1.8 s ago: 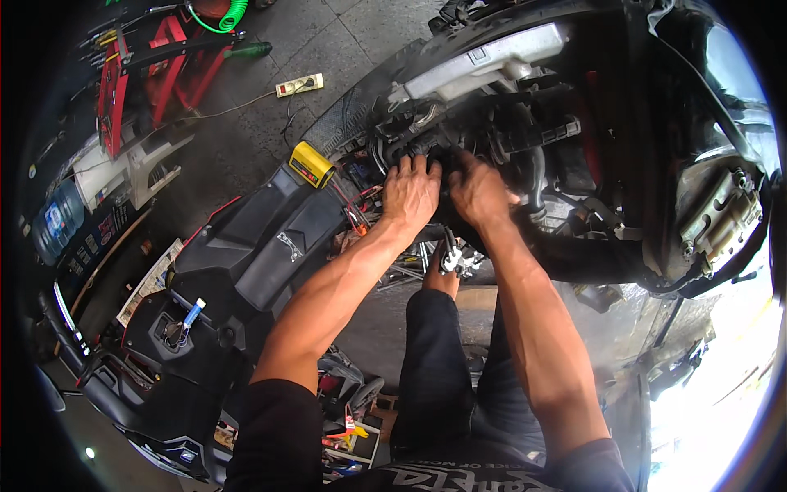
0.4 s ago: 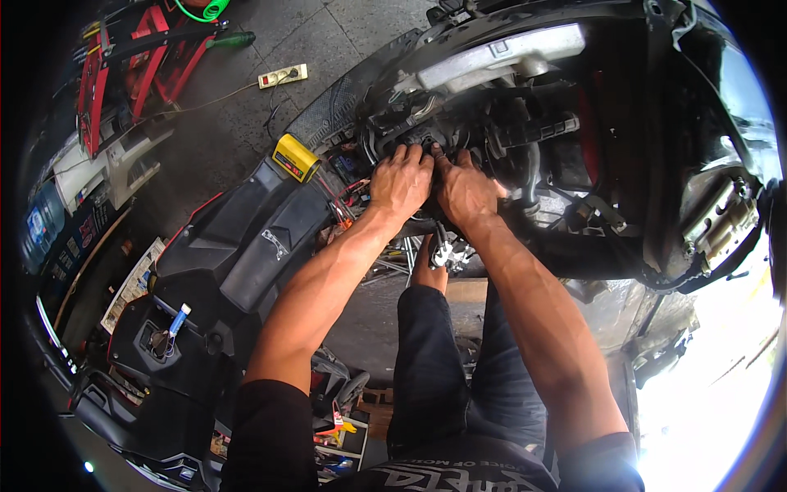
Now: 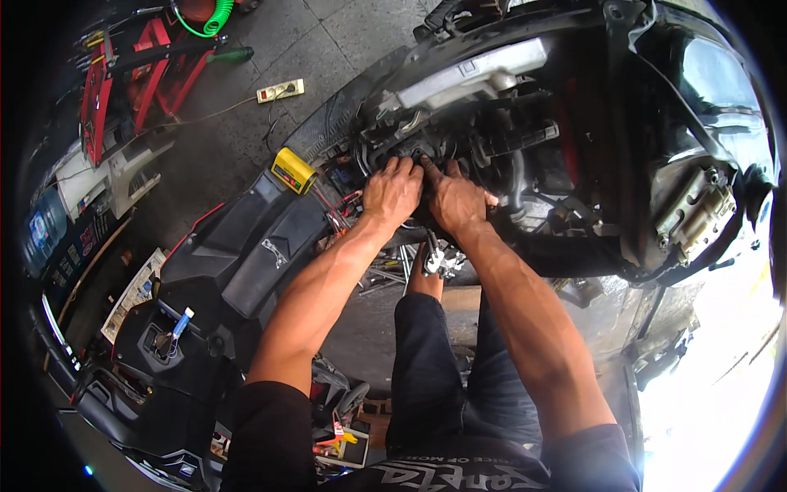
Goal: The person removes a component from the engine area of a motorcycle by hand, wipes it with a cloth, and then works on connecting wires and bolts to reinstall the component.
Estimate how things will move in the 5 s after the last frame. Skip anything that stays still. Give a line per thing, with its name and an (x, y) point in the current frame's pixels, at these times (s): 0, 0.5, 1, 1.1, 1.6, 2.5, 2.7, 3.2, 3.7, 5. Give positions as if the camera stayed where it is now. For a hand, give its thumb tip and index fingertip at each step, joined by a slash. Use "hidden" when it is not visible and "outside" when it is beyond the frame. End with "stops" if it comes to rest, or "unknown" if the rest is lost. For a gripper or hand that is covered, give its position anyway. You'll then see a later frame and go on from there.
left hand: (416, 178)/(414, 173) (417, 176)/(413, 172) (425, 176)/(418, 172) (422, 173)/(416, 169) (413, 157)/(411, 148) (406, 172)/(410, 155) (410, 172)/(416, 162) (411, 168)/(412, 161) (413, 155)/(408, 155) (411, 181)/(402, 180)
right hand: (437, 185)/(429, 158) (438, 182)/(428, 156) (443, 175)/(435, 156) (442, 174)/(436, 157) (439, 173)/(438, 157) (440, 173)/(440, 162) (439, 168)/(444, 158) (441, 162)/(446, 155) (440, 163)/(444, 155) (438, 169)/(452, 150)

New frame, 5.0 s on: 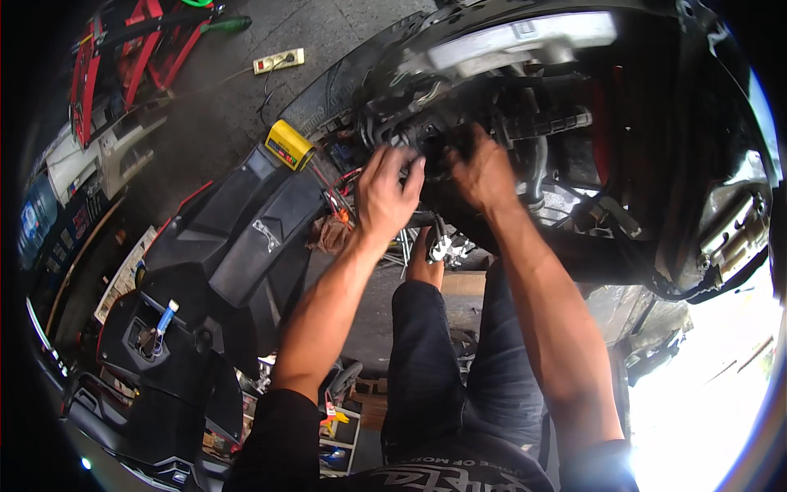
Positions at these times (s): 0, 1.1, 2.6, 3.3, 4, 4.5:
silver metal throttle body assembly: (448, 250) (449, 267) (422, 237) (431, 257) (426, 252) (440, 238)
left hand: (420, 163)/(410, 161) (429, 268)/(431, 261) (373, 229)/(383, 225) (409, 176)/(406, 163) (435, 162)/(427, 157) (422, 153)/(421, 162)
right hand: (450, 151)/(465, 132) (471, 151)/(473, 141) (440, 209)/(437, 187) (449, 256)/(451, 217) (449, 250)/(444, 215) (469, 221)/(448, 191)

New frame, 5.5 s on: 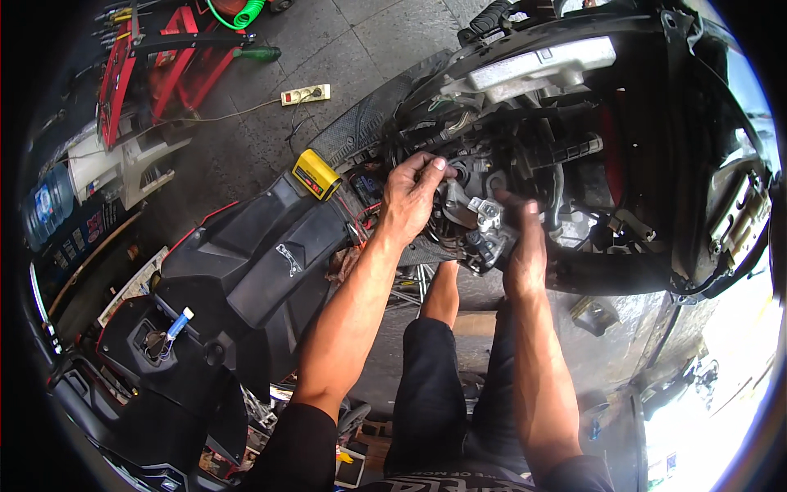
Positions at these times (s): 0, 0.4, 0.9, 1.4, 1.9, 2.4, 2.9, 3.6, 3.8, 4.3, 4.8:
silver metal throttle body assembly: (477, 224) (473, 210) (484, 207) (474, 211) (466, 193) (468, 185) (471, 176) (481, 177) (493, 175) stops
left hand: (443, 161)/(450, 174) (430, 175)/(446, 182) (436, 178)/(452, 180) (427, 165)/(439, 177) (423, 147)/(441, 157) (422, 146)/(441, 153) (415, 143)/(444, 143) (478, 241)/(465, 196) (479, 207)/(464, 158) (506, 196)/(477, 138) (512, 189)/(481, 143)
right hand: (531, 200)/(499, 194) (517, 211)/(516, 182) (546, 185)/(513, 187) (467, 239)/(518, 185) (465, 217)/(505, 174) (472, 183)/(507, 169) (487, 175)/(515, 167) (484, 180)/(517, 169) (482, 179)/(514, 170) (558, 157)/(536, 156) (530, 152)/(535, 156)

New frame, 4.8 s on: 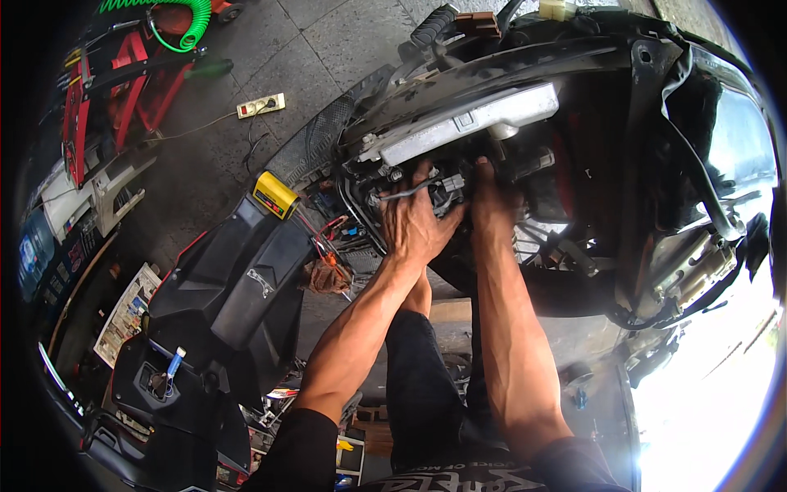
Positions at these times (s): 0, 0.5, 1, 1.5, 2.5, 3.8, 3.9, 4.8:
silver metal throttle body assembly: (445, 193) (448, 185) (442, 189) (431, 199) (401, 215) (385, 227) (388, 228) (402, 224)
left hand: (463, 203)/(429, 161) (469, 199)/(437, 154) (459, 203)/(431, 156) (450, 191)/(431, 164) (400, 198)/(392, 186) (388, 189)/(384, 177) (386, 201)/(378, 187) (403, 181)/(395, 172)
right hand: (481, 163)/(489, 163) (484, 161)/(479, 165) (482, 176)/(478, 164) (486, 188)/(482, 179) (452, 202)/(461, 149) (452, 190)/(459, 146) (451, 193)/(455, 149) (470, 189)/(469, 158)

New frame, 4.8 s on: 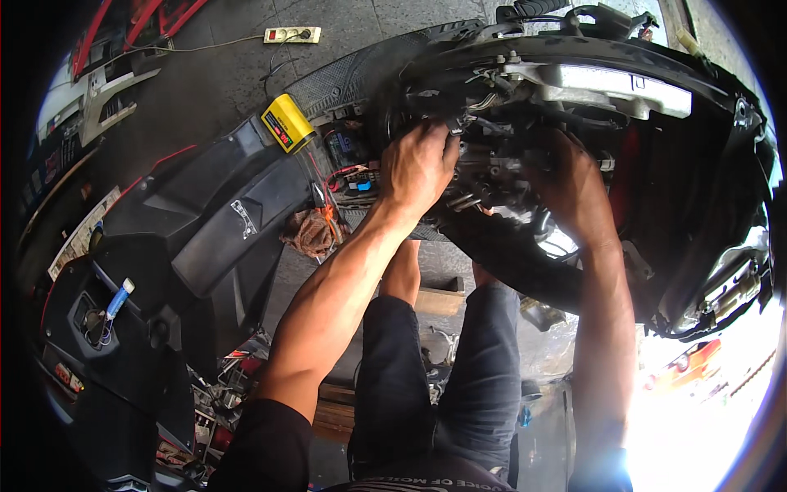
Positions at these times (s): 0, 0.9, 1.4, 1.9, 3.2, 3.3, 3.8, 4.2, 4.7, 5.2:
silver metal throttle body assembly: (492, 172) (497, 156) (497, 156) (497, 156) (502, 166) (499, 167) (501, 168) stops
left hand: (456, 140)/(449, 128) (466, 143)/(457, 128) (433, 138)/(437, 130) (429, 161)/(421, 140) (476, 142)/(467, 128) (475, 141)/(468, 126) (479, 143)/(473, 131) (511, 160)/(475, 129) (516, 158)/(475, 129) (520, 160)/(475, 128)
right hand: (534, 169)/(539, 137) (562, 138)/(565, 126) (560, 147)/(559, 129) (561, 140)/(558, 122) (546, 154)/(542, 141) (546, 154)/(542, 141) (544, 153)/(543, 140) (548, 162)/(549, 146) (537, 155)/(538, 141) (551, 152)/(552, 146)

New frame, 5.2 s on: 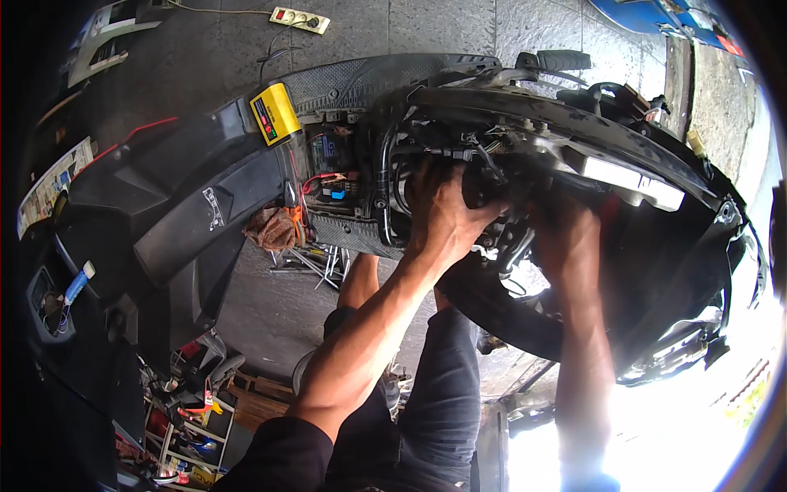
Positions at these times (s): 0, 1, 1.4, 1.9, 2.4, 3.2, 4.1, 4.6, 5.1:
silver metal throttle body assembly: (487, 212) (486, 214) (458, 208) (446, 202) (446, 195) (468, 200) (453, 186) (437, 192) (447, 186)
left hand: (500, 202)/(463, 162) (491, 202)/(461, 161) (395, 193)/(395, 180) (412, 191)/(412, 169) (421, 172)/(428, 150) (415, 202)/(421, 160) (410, 164)/(392, 156) (408, 170)/(387, 171) (407, 174)/(409, 148)
right hand: (534, 202)/(534, 196) (525, 193)/(526, 184) (495, 178)/(502, 160) (467, 184)/(459, 165) (455, 173)/(453, 164) (491, 208)/(497, 218) (461, 195)/(470, 206) (455, 204)/(456, 209) (443, 193)/(463, 209)

